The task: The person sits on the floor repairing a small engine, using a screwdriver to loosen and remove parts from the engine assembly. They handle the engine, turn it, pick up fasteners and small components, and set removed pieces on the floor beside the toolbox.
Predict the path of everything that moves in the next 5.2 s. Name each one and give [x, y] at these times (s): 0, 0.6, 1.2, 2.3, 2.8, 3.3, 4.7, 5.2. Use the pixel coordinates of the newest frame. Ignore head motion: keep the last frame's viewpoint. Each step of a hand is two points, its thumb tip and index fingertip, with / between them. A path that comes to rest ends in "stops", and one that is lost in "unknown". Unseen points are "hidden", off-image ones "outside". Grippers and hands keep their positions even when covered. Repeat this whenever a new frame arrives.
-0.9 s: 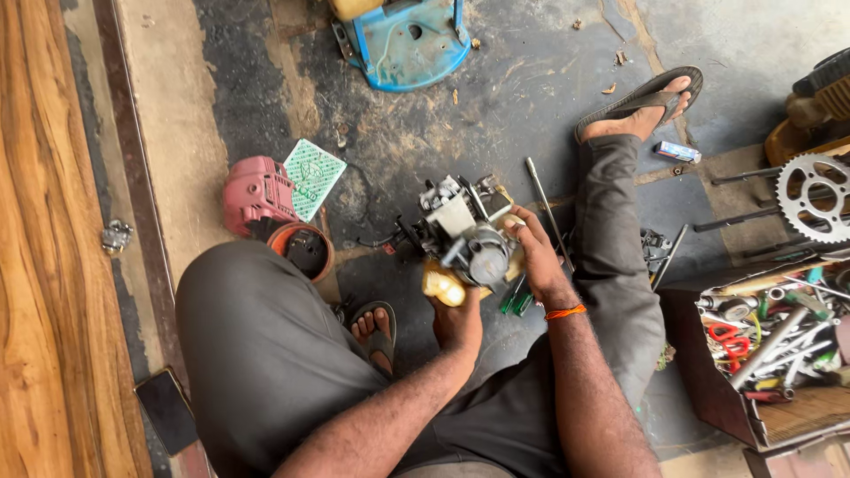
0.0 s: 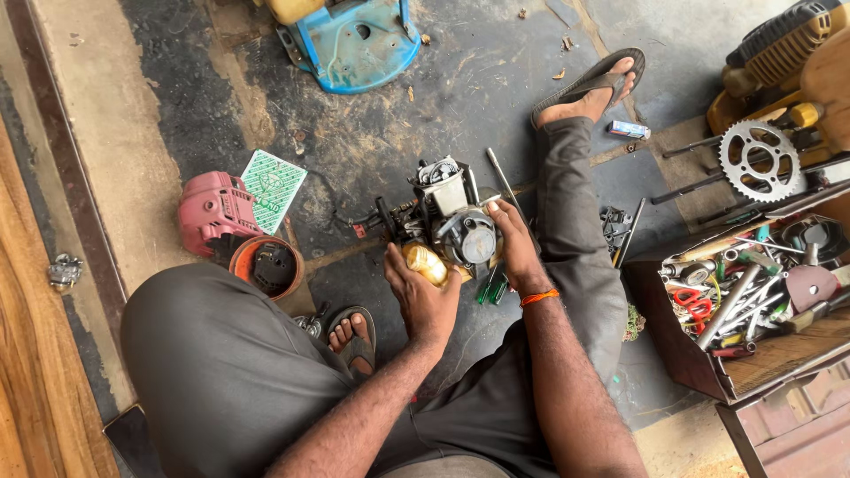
small engine with yellow fuel tank: [448, 228] [452, 225] [450, 212] [449, 207] [446, 222] [456, 234] [453, 228] [448, 227]
teal T-handle screwdriver: hidden hidden [587, 344] [550, 335] [654, 297] [540, 290] [503, 289] [497, 281]
left hand: [454, 270]/[386, 244] [458, 245]/[411, 212] [444, 206]/[413, 191] [446, 210]/[426, 199] [454, 229]/[463, 204] [470, 246]/[480, 214] [454, 281]/[477, 215] [457, 274]/[484, 207]
right hand: [495, 207]/[488, 201] [495, 206]/[487, 201] [616, 265]/[622, 254] [542, 344]/[552, 331] [655, 293]/[642, 295] [544, 289]/[536, 293] [503, 289]/[522, 290] [494, 275]/[515, 281]

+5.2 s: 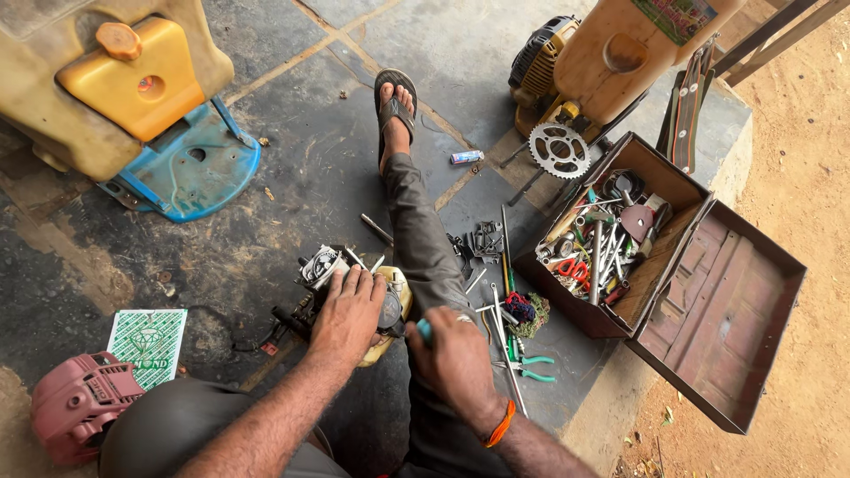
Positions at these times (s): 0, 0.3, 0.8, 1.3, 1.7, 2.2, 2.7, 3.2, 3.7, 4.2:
teal T-handle screwdriver: [414, 332] [412, 340] [422, 341] [423, 344] [429, 347] [432, 341] stops
left hand: [379, 341]/[375, 271] [379, 341]/[376, 272] [385, 341]/[384, 278] [387, 340]/[391, 284] [389, 337]/[391, 280] [379, 328]/[374, 270] [394, 335]/[390, 282] stops
right hand: [408, 329]/[428, 325] [410, 364]/[423, 325] [440, 366]/[425, 354] [447, 356]/[433, 350] [448, 358]/[436, 350] [462, 338]/[454, 327] [458, 340]/[465, 322] [442, 349]/[459, 330] [451, 347]/[469, 322] [432, 345]/[435, 330]

